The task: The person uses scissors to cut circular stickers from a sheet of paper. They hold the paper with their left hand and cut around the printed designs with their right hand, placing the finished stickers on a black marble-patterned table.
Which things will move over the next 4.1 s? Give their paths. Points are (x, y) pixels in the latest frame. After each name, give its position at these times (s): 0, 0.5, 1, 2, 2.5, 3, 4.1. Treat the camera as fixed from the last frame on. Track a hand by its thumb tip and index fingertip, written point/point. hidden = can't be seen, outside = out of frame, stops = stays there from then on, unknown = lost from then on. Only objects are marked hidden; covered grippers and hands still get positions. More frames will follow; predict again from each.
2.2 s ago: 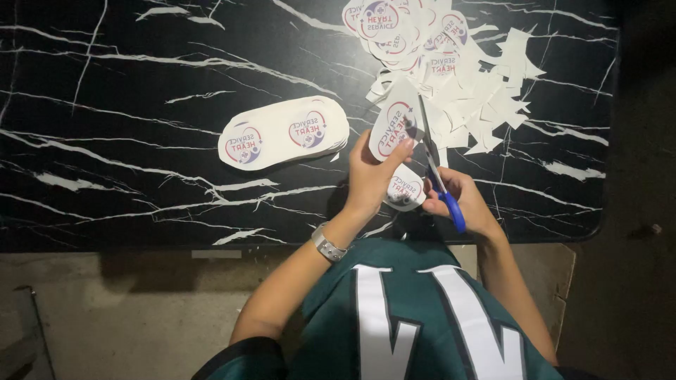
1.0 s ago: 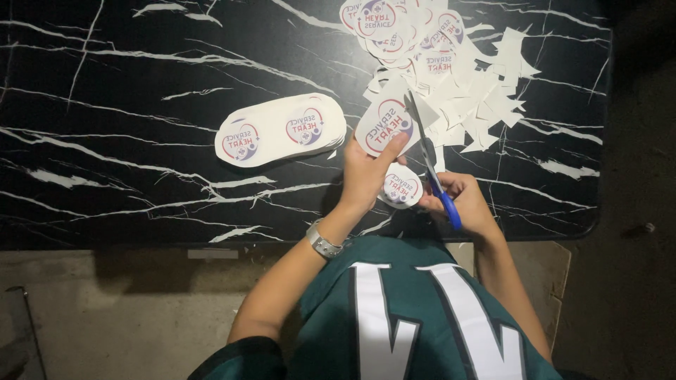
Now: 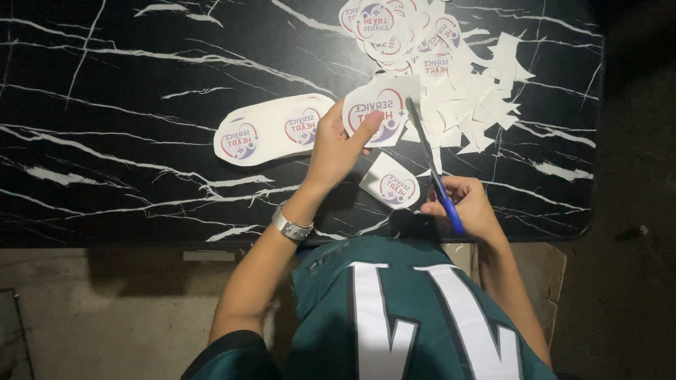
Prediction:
blue-handled scissors: (435, 177) (441, 177) (444, 177) (443, 180) (446, 175) (473, 135) (467, 59)
round Heart Service sticker: (374, 115) (385, 125) (383, 124) (387, 130) (388, 119) (416, 139) (406, 47)
Heart Service sticker piece: (392, 183) (392, 183) (392, 183) (392, 183) (392, 183) (392, 183) (386, 164)
left hand: (381, 116)/(379, 100) (394, 136)/(395, 116) (390, 136)/(391, 117) (393, 146)/(392, 126) (394, 130)/(393, 111) (414, 147)/(418, 132) (392, 178)/(388, 159)
right hand: (423, 210)/(432, 204) (427, 214)/(437, 205) (434, 218)/(449, 209) (434, 222)/(447, 213) (430, 202)/(436, 203) (439, 158)/(443, 148) (442, 82)/(446, 80)

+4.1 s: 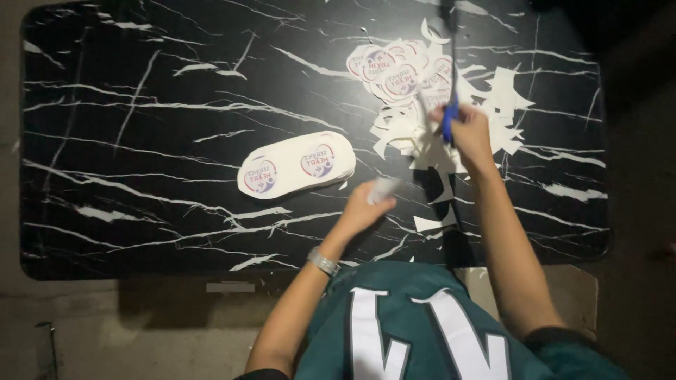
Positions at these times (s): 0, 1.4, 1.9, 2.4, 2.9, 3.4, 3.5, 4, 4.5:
blue-handled scissors: (453, 93) (434, 209) (442, 213) (442, 208) (441, 207) (440, 208) (441, 208) (444, 209) (446, 211)
Heart Service sticker piece: (382, 190) (370, 166) (384, 181) (390, 182) (392, 175) (382, 170) (378, 172) (376, 177) (381, 190)
left hand: (394, 204)/(389, 186) (373, 174)/(368, 159) (381, 184)/(381, 168) (388, 184)/(385, 161) (388, 178)/(379, 152) (377, 164)/(363, 141) (375, 162)/(359, 138) (372, 161)/(367, 135) (388, 175)/(388, 148)
right hand: (432, 114)/(437, 111) (428, 255)/(429, 234) (449, 262)/(442, 240) (449, 256)/(445, 239) (441, 247)/(441, 239) (438, 253)/(443, 244) (440, 254)/(446, 243) (446, 260)/(456, 246) (447, 262)/(456, 247)

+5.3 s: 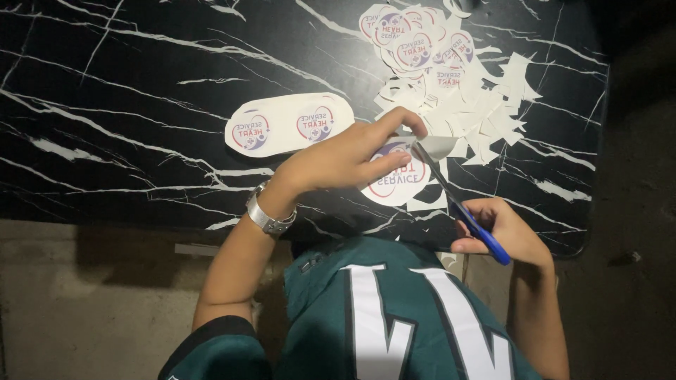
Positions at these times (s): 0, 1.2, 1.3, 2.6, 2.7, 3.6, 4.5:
blue-handled scissors: (449, 193) (435, 198) (444, 192) (474, 80) (463, 81) (440, 131) (507, 152)
Heart Service sticker piece: (396, 172) (432, 157) (441, 157) (449, 6) stops
white printed sticker sheet piece: (315, 122) (315, 122) (315, 122) (315, 122) (315, 122) (376, 113) (422, 85)
left hand: (407, 161)/(420, 132) (415, 164)/(423, 111) (423, 158)/(431, 108) (339, 146)/(325, 109) (334, 146)/(325, 109) (383, 124)/(389, 108) (382, 124)/(380, 82)
right hand: (453, 250)/(466, 238) (431, 237)/(442, 231) (432, 223)/(443, 226) (457, 101)/(480, 106) (449, 105)/(475, 110) (422, 139)/(412, 137) (480, 169)/(477, 168)

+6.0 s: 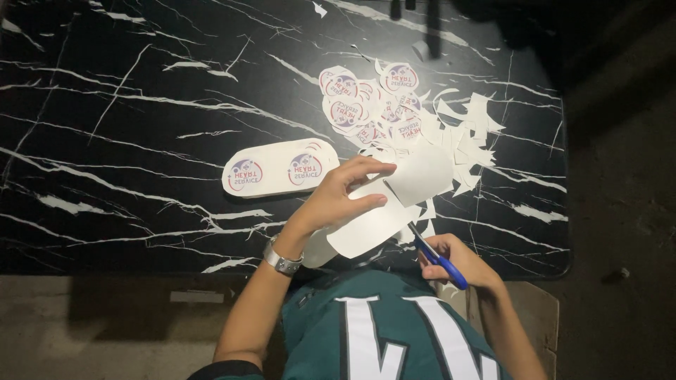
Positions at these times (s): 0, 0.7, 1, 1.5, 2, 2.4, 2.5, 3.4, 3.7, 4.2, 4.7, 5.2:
blue-handled scissors: (419, 241) (415, 238) (403, 240) (420, 238) (426, 193) (426, 161) (430, 155) (439, 181) (450, 172) (455, 170) (437, 200) (430, 200)
white printed sticker sheet piece: (420, 176) (404, 184) (405, 195) (379, 165) (364, 150) (381, 155) (382, 155) (386, 166) (396, 169) (401, 153) (371, 148) (397, 162)
white sticker sheet half: (365, 224) (367, 226) (360, 234) stops
left hand: (384, 202)/(394, 170) (386, 211)/(391, 165) (370, 217)/(384, 195) (352, 206)/(360, 184) (365, 193)/(363, 175) (379, 210)/(379, 183) (380, 213)/(380, 183) (373, 179)/(374, 169) (374, 176)/(384, 169) (395, 185)/(380, 160) (367, 168)/(372, 161) (389, 181)/(390, 179)
right hand: (423, 276)/(428, 269) (416, 271)/(424, 268) (403, 269)/(415, 269) (420, 266)/(425, 268) (408, 218)/(403, 212) (402, 187)/(401, 183) (402, 180)/(405, 179) (412, 197)/(413, 189) (420, 193)/(420, 190) (418, 183)/(422, 188) (422, 229)/(418, 212) (429, 240)/(408, 222)

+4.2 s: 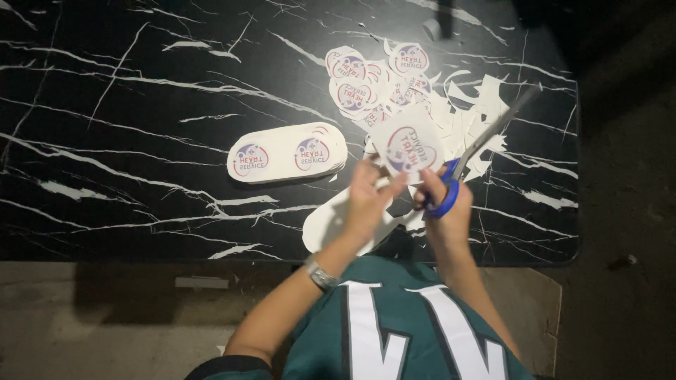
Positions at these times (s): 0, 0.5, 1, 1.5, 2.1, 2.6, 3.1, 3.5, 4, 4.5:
blue-handled scissors: (463, 161) (443, 192) (436, 192) (432, 193) (431, 197) (431, 198) stops
white printed sticker sheet piece: (407, 144) (377, 139) (403, 153) (396, 155) (388, 148) (379, 153) (380, 167) (378, 169) (376, 170) (381, 184)
left hand: (401, 177)/(386, 150) (372, 159)/(377, 152) (395, 173)/(396, 170) (386, 170)/(390, 165) (377, 158)/(381, 150) (368, 153)/(366, 146) (374, 168)/(371, 157) (372, 168)/(372, 162) (372, 167)/(375, 161) (380, 179)/(377, 176)
right hand: (424, 175)/(428, 180) (427, 222)/(423, 204) (434, 233)/(413, 214) (428, 233)/(422, 227) (422, 230)/(423, 229) (421, 236)/(431, 237) (427, 241)/(444, 238) (428, 243)/(444, 240) (428, 239)/(444, 241) (430, 247)/(447, 242)

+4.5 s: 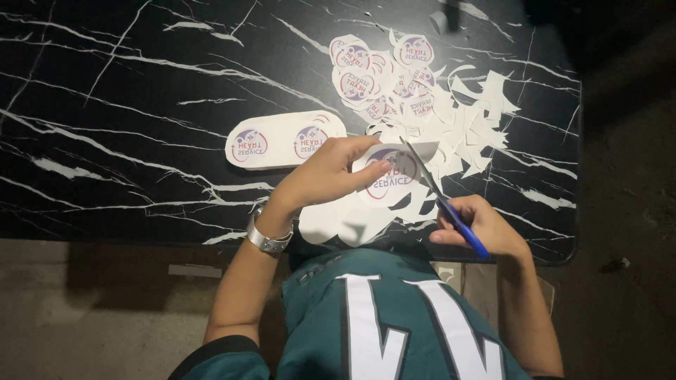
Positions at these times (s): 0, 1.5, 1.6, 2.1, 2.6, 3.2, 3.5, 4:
blue-handled scissors: (439, 194) (442, 190) (458, 189) (477, 212) (442, 190) (420, 200) (417, 198) (409, 197)
white printed sticker sheet piece: (388, 173) (410, 162) (411, 143) (382, 94) stops
white sticker sheet half: (363, 221) (363, 221) (363, 221) (363, 221) (366, 214) (362, 196) stops
left hand: (388, 167)/(384, 164) (408, 154)/(405, 158) (408, 136)/(408, 139) (390, 120)/(386, 116) (352, 217)/(336, 177) (362, 226)/(351, 201) (362, 221)/(348, 184) (359, 220)/(350, 181)
right hand: (433, 240)/(451, 235) (427, 221)/(433, 224) (435, 205)/(439, 216) (455, 217)/(451, 229) (420, 208)/(423, 214) (402, 220)/(410, 229) (400, 219)/(409, 228) (393, 218)/(404, 229)

